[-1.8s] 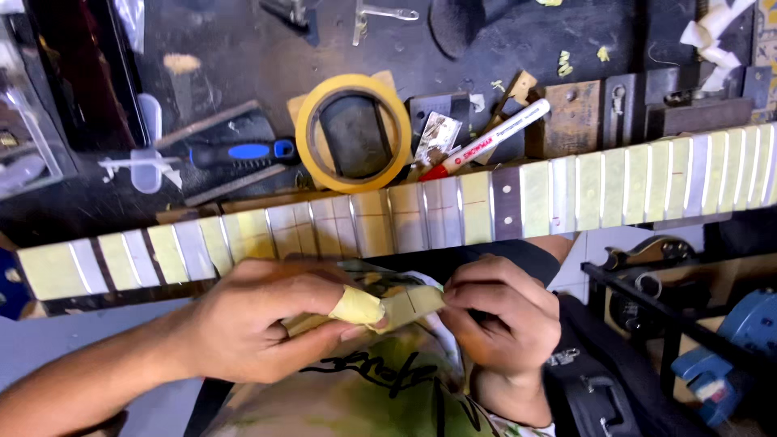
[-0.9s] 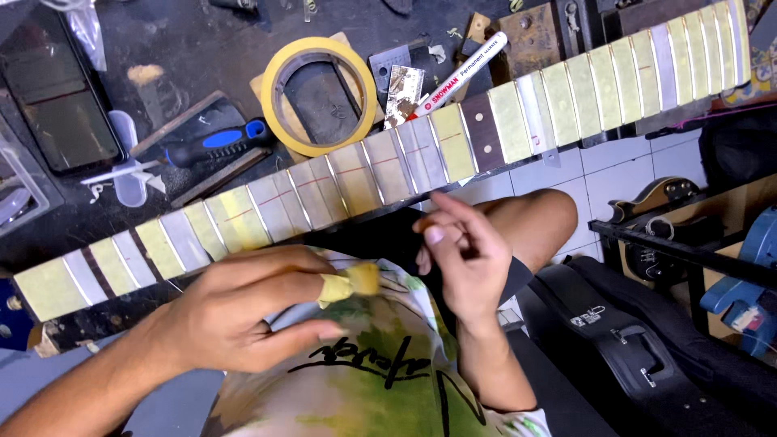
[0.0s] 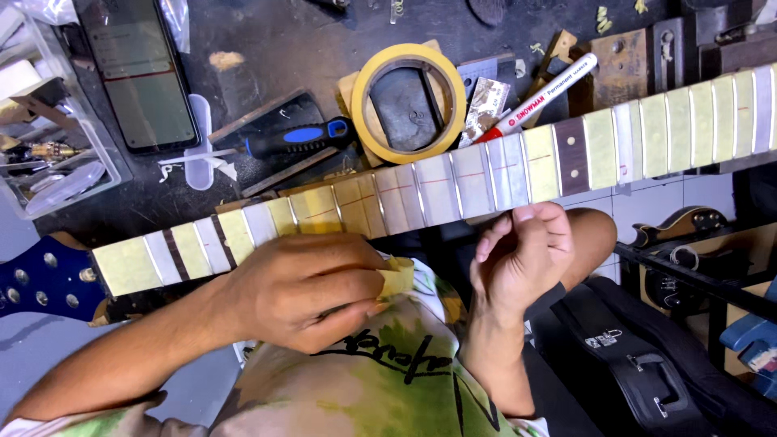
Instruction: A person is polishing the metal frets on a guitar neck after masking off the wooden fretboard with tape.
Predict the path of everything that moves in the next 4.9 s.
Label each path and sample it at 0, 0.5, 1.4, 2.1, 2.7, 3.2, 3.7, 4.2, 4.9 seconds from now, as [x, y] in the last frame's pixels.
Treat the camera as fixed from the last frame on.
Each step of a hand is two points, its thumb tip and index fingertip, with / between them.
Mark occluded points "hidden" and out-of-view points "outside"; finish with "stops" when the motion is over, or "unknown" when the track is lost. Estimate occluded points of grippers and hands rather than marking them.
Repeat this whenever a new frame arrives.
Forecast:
yellow masking tape strip: [397, 278] [386, 269] [381, 250] [394, 250] [505, 215] [504, 224] [507, 178] stops
white masking tape strip with red line: [509, 171] [509, 171] [505, 171] [585, 150] [654, 133] stops
left hand: [373, 301]/[374, 291] [351, 287]/[364, 283] [362, 279]/[355, 263] [361, 282]/[366, 251] [457, 230]/[464, 232] [475, 203]/[509, 201] [500, 131]/[529, 99] [513, 134]/[529, 80] [511, 126]/[528, 82]
right hand: [525, 213]/[520, 221] [528, 223]/[526, 235] [498, 212]/[504, 206] outside [582, 255]/[600, 223] [510, 240]/[544, 208] [512, 219]/[546, 197] [512, 217]/[544, 204] [514, 214]/[546, 215]

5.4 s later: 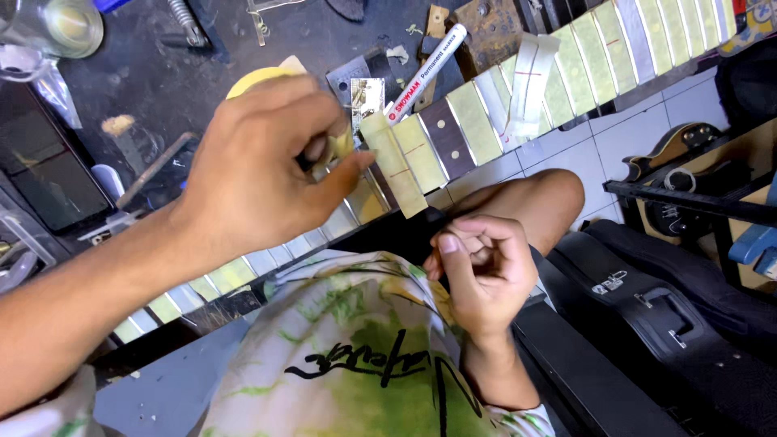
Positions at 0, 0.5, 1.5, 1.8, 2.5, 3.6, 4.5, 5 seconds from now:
thin metal blade: hidden [530, 148] [530, 148] [530, 148] [530, 148] [523, 147] [536, 246] [390, 160]
left hand: [367, 151]/[307, 162] [394, 159]/[305, 140] [411, 193]/[317, 167] [398, 168]/[321, 178] [379, 134]/[301, 170] [415, 200]/[358, 178] [315, 266]/[275, 289] [289, 256]/[261, 282]
right hand: [450, 235]/[461, 231] [472, 239]/[479, 241] [457, 230]/[460, 227] [430, 233]/[433, 227] [557, 153]/[558, 155] [528, 150]/[547, 144] [526, 265]/[527, 255] [412, 198]/[416, 185]

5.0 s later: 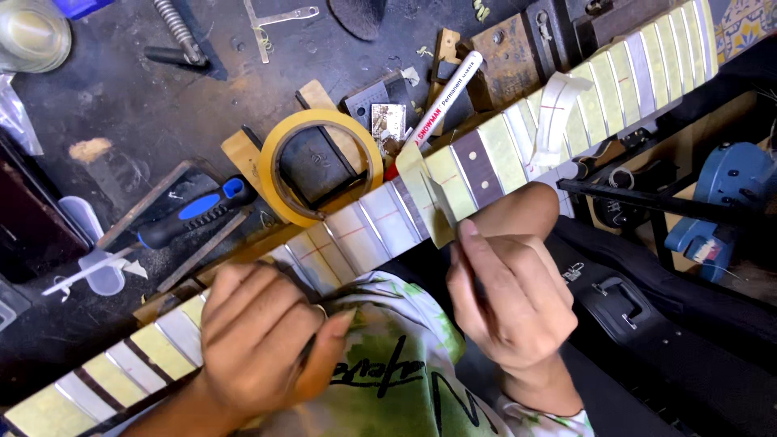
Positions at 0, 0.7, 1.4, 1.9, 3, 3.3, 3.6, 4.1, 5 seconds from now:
thin metal blade: [447, 212] [429, 189] [471, 260] [491, 267] [501, 264] [511, 272] [517, 277] [549, 206] [549, 177]
left hand: [342, 311]/[306, 337] [343, 315]/[306, 336] [342, 307]/[307, 334] [433, 253]/[438, 255] [442, 232]/[435, 237] [462, 231]/[472, 246] [425, 202]/[439, 206] unknown
right hand: [455, 241]/[463, 230] [431, 245]/[439, 212] [463, 304]/[473, 273] [507, 294]/[502, 281] [519, 278]/[505, 269] [531, 285]/[515, 276] [534, 286]/[523, 279] [549, 216]/[553, 201] [597, 186]/[609, 161]

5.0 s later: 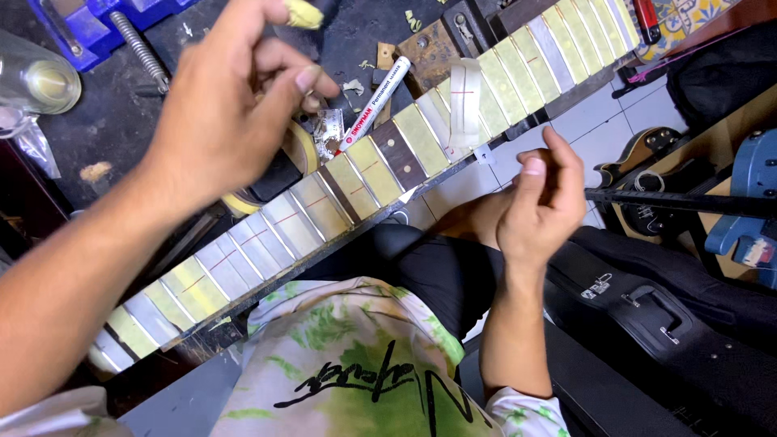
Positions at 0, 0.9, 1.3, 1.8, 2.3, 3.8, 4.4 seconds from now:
white masking tape strip with red line: [465, 102] [465, 102] [467, 100] [652, 43] [628, 92] [346, 194] [339, 190]
left hand: [310, 74]/[315, 39] [419, 61]/[426, 31] [445, 51]/[467, 34] [416, 131]/[450, 107] [433, 108]/[429, 38] [337, 150]/[300, 130] [332, 144]/[294, 118]
right hand: [535, 159]/[546, 134] [478, 72]/[473, 48] [484, 53]/[485, 64] [710, 11]/[694, 25] [685, 71]/[672, 88] [372, 225]/[387, 179] [388, 225]/[401, 205]

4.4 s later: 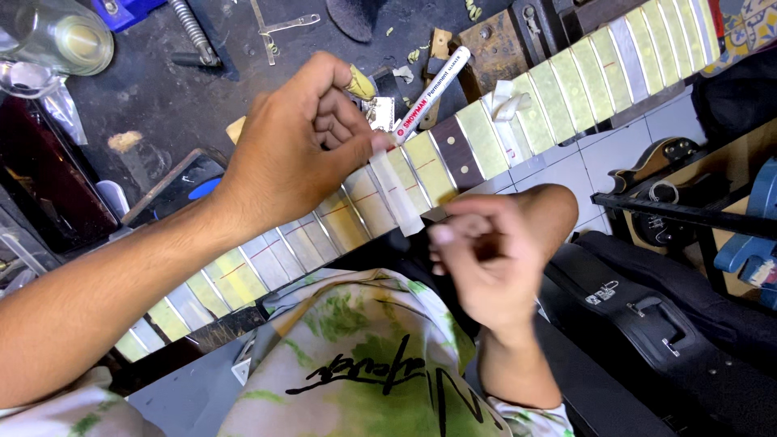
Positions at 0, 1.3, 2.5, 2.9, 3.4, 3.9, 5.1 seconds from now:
thin metal blade: hidden [539, 163] [402, 184] [395, 183] [422, 238] [446, 251] [419, 263]
left hand: [389, 139]/[355, 108] [418, 213]/[385, 101] [372, 141]/[350, 111] [372, 139]/[350, 104] [374, 139]/[351, 102] [385, 233]/[425, 187] [389, 241]/[408, 215]
right hand: [439, 229]/[455, 210] [550, 172]/[554, 169] [428, 210]/[424, 186] [426, 221]/[410, 198] [454, 278]/[443, 256] [483, 273]/[473, 256] [442, 285]/[431, 262]

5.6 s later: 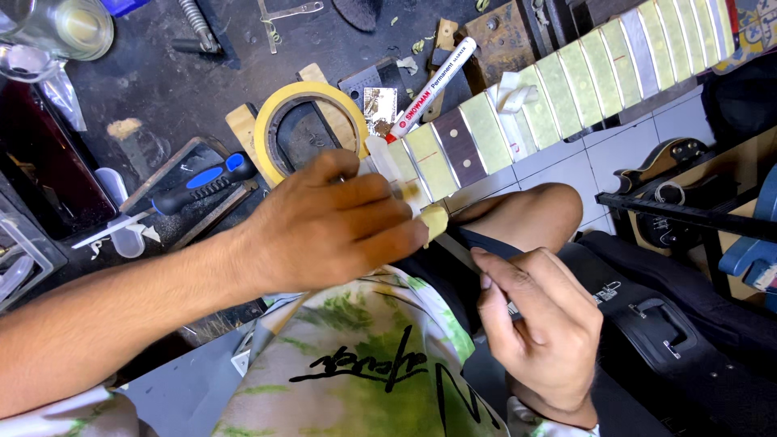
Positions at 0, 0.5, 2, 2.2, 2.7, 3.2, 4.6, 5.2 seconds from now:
thin metal blade: [456, 251] [556, 171] hidden hidden hidden hidden hidden hidden
left hand: [400, 208]/[408, 234] [230, 30]/[246, 64] [388, 80]/[378, 42] [334, 102]/[322, 74] [317, 164]/[323, 148] [343, 187]/[345, 139] [340, 162]/[331, 146] [341, 158]/[338, 141]
right hand: [495, 267]/[476, 257] [574, 182]/[577, 164] [544, 121]/[552, 84] [541, 123]/[552, 79] [390, 255]/[382, 246] [374, 240]/[371, 239] [399, 251]/[390, 236] [408, 249]/[399, 239]

